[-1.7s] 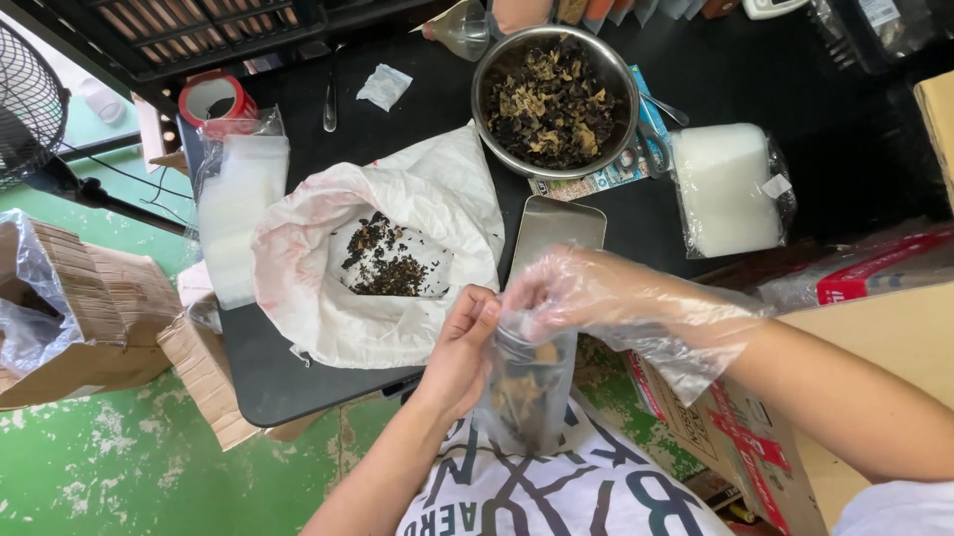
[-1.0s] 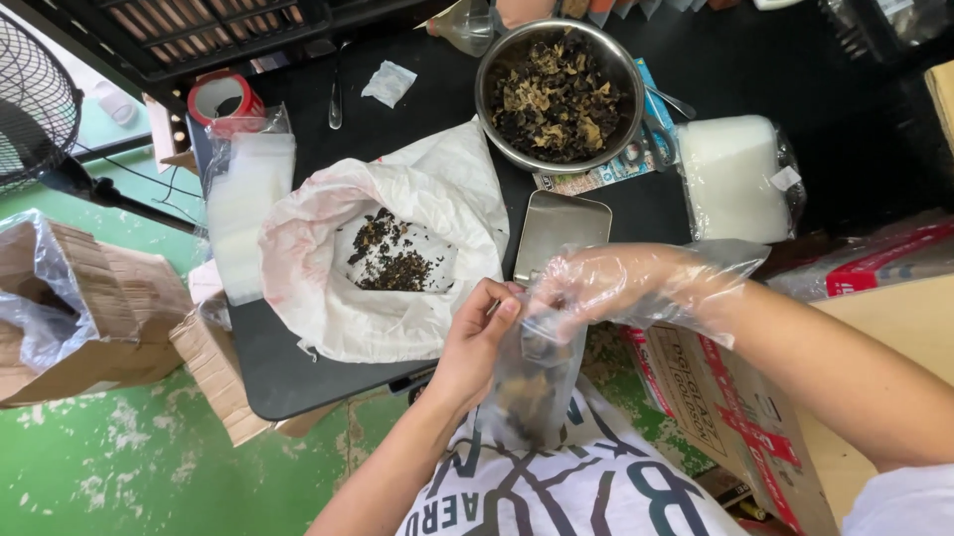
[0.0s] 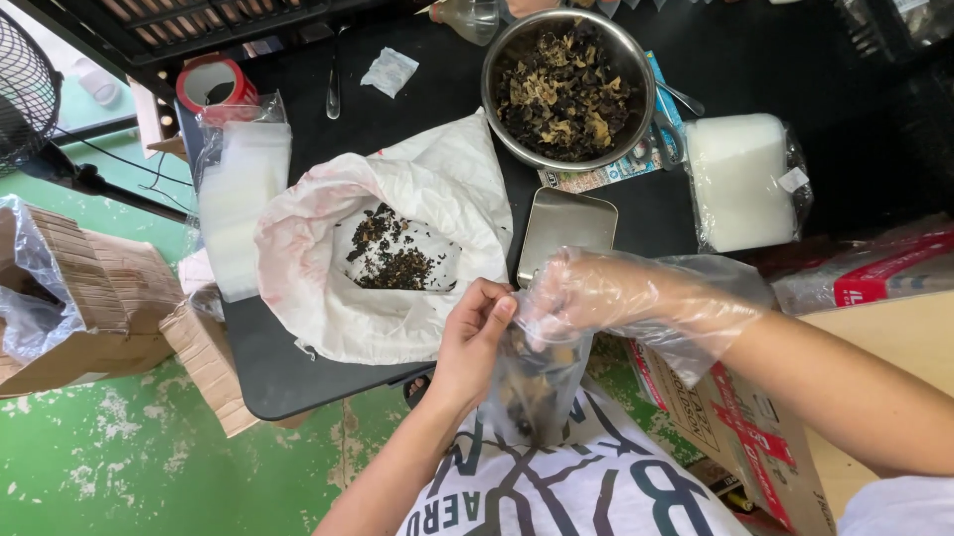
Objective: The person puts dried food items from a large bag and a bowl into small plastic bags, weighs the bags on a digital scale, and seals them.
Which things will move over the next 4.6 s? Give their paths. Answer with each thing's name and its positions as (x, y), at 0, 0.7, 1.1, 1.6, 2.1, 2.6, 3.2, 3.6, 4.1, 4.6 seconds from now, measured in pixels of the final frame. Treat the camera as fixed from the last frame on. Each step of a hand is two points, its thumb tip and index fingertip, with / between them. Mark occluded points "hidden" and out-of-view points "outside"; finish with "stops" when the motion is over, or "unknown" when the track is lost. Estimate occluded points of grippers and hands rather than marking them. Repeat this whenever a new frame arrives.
small clear zip bag of dried food: (537, 377) (537, 378) (540, 378) (546, 350) (564, 310) (579, 227) (589, 226) stops
left hand: (511, 297)/(514, 311) (517, 297)/(520, 311) (515, 295)/(518, 309) (580, 358)/(563, 327) (610, 320)/(589, 292) (596, 265)/(574, 183) (589, 262)/(565, 177) (424, 229)/(430, 225) (411, 230)/(383, 208) (391, 248)/(399, 232)
right hand: (539, 338)/(532, 341) (529, 335)/(534, 347) (549, 339)/(555, 341) (564, 309)/(555, 308) (582, 285)/(592, 297) (684, 228)/(674, 223) (658, 230)/(650, 209) (663, 239)/(654, 216) (624, 251)/(611, 228) (660, 256)/(655, 235)

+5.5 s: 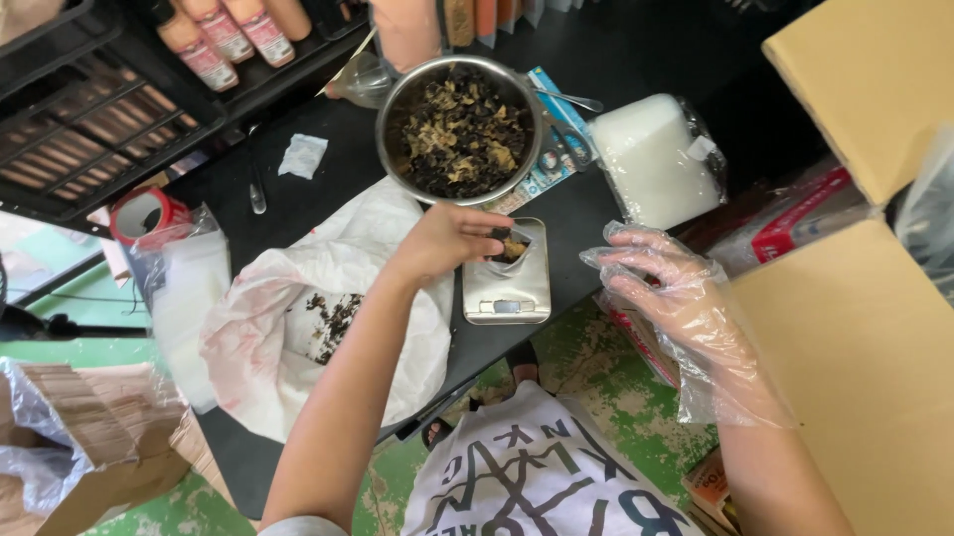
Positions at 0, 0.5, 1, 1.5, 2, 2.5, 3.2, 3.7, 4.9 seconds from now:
left hand: (505, 253)/(510, 217) (509, 255)/(529, 237) (502, 247)/(511, 238) (378, 319)/(382, 324) (375, 331)/(360, 311) (344, 318)/(340, 306) (454, 243)/(452, 224) (516, 241)/(523, 230) (322, 334)/(318, 345)
right hand: (602, 278)/(595, 258) (627, 290)/(622, 268) (633, 294)/(625, 273) (639, 312)/(631, 293) (593, 323)/(586, 301) (572, 319)/(566, 298) (592, 308)/(588, 289) (614, 308)/(609, 294) (595, 313)/(589, 297)

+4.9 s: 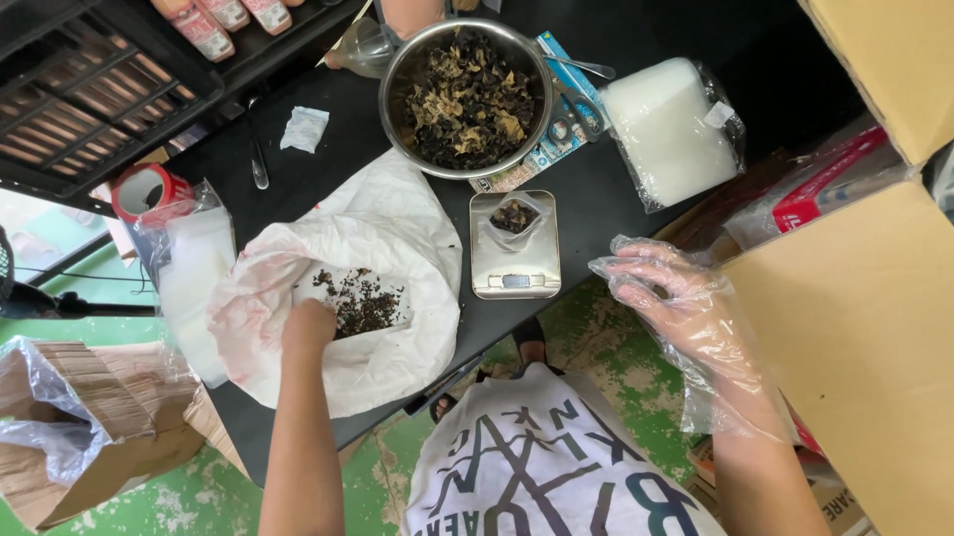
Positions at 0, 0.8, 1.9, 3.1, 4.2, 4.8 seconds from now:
left hand: (328, 309)/(325, 321) (349, 334)/(349, 329) (373, 313)/(381, 303) (516, 213)/(520, 196) (347, 306)/(351, 301) (366, 305)/(374, 299)
right hand: (610, 282)/(603, 267) (596, 281)/(593, 266) (590, 279)/(584, 264) (620, 280)/(620, 258) (562, 286)/(565, 267) (581, 295)/(585, 277)

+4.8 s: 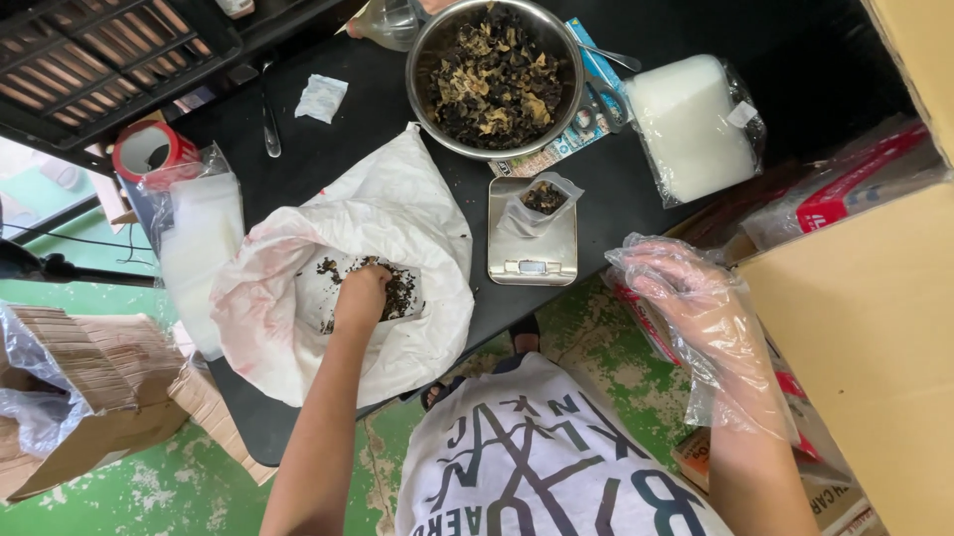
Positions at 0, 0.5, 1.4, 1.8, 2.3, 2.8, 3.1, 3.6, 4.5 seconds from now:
small clear zip bag of dried food: (538, 205) (538, 205) (538, 205) (538, 205) (538, 205) (544, 312) (554, 358) (559, 364) (552, 384)
left hand: (377, 284)/(385, 278) (395, 295)/(401, 286) (506, 217)/(505, 199) (535, 193)/(550, 182) (501, 196)/(497, 157) (584, 312)/(562, 280) (583, 356)/(572, 325) (591, 375)/(580, 331) (592, 361)/(578, 360)
right hand: (623, 277)/(624, 259) (601, 274)/(602, 255) (603, 266)/(605, 246) (631, 272)/(630, 253) (576, 229)/(580, 207) (556, 263)/(559, 268) (558, 310)/(569, 320) (560, 316)/(538, 317) (541, 354)/(534, 306)

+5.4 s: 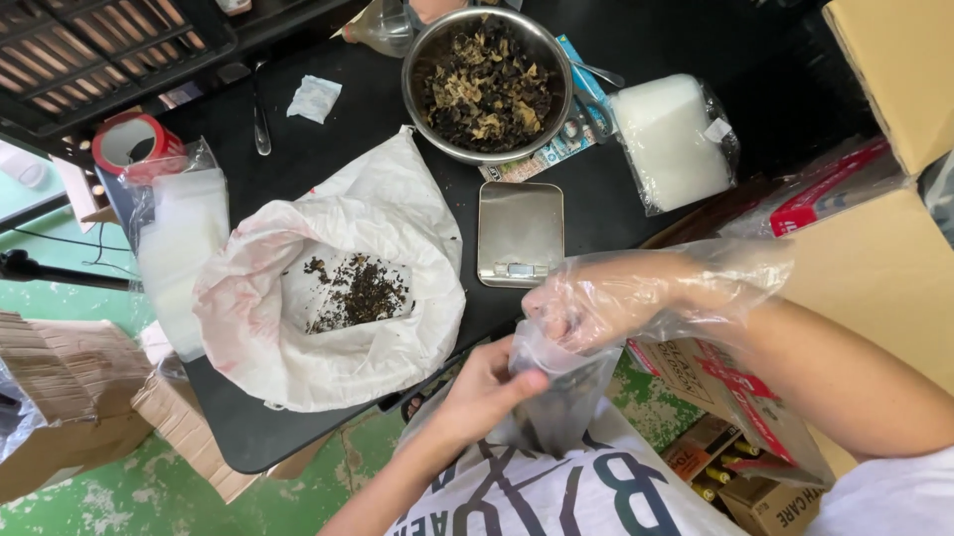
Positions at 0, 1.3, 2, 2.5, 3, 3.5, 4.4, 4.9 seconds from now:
small clear zip bag of dried food: (558, 387) (548, 379) (532, 379) (535, 382) (540, 394) (548, 389) (526, 372) (523, 381)
left hand: (555, 385)/(553, 354) (574, 378)/(564, 350) (559, 341)/(554, 331) (559, 357)/(559, 345) (577, 384)/(560, 361) (567, 404)/(554, 367) (561, 365)/(548, 336) (549, 371)/(524, 354)
right hand: (552, 350)/(585, 341) (544, 339)/(540, 333) (550, 354)/(527, 326) (574, 342)/(572, 346) (580, 349)/(568, 357) (553, 357)/(542, 360) (558, 344)/(554, 350) (537, 342)/(542, 346)

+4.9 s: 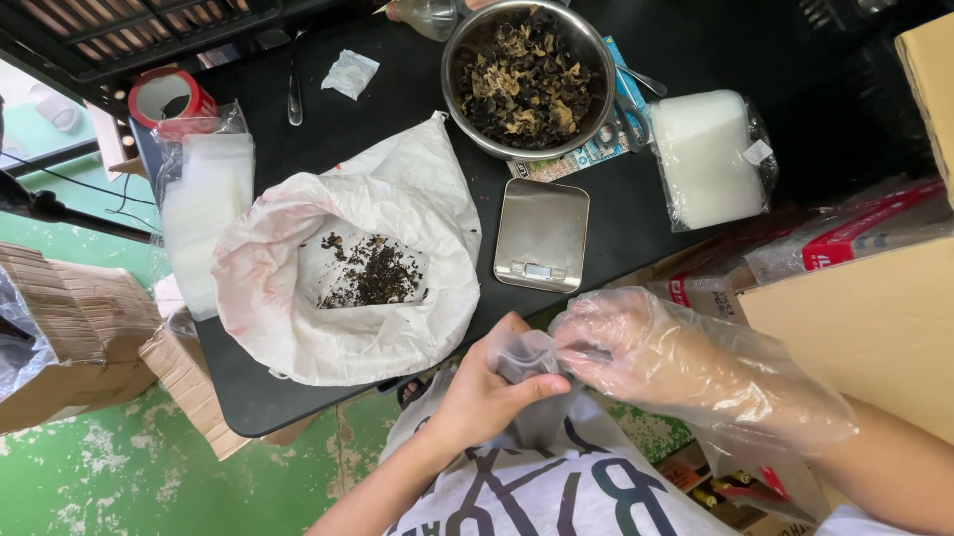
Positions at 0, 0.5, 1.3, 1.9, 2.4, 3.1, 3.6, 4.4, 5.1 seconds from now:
small clear zip bag of dried food: (537, 387) (539, 401) (533, 404) (532, 390) (525, 392) (481, 410) (468, 417) (524, 398) outside
left hand: (566, 382)/(541, 360) (569, 376)/(568, 328) (565, 357)/(545, 345) (529, 349)/(528, 351) (503, 338)/(505, 349) (456, 365)/(458, 356) (433, 372)/(432, 380) (484, 347)/(477, 350) outside
right hand: (557, 351)/(562, 355) (522, 348)/(529, 357) (528, 347)/(537, 353) (538, 335)/(525, 341) (527, 339)/(527, 339) (475, 355)/(484, 346) (484, 358)/(493, 351) (559, 340)/(570, 351) outside

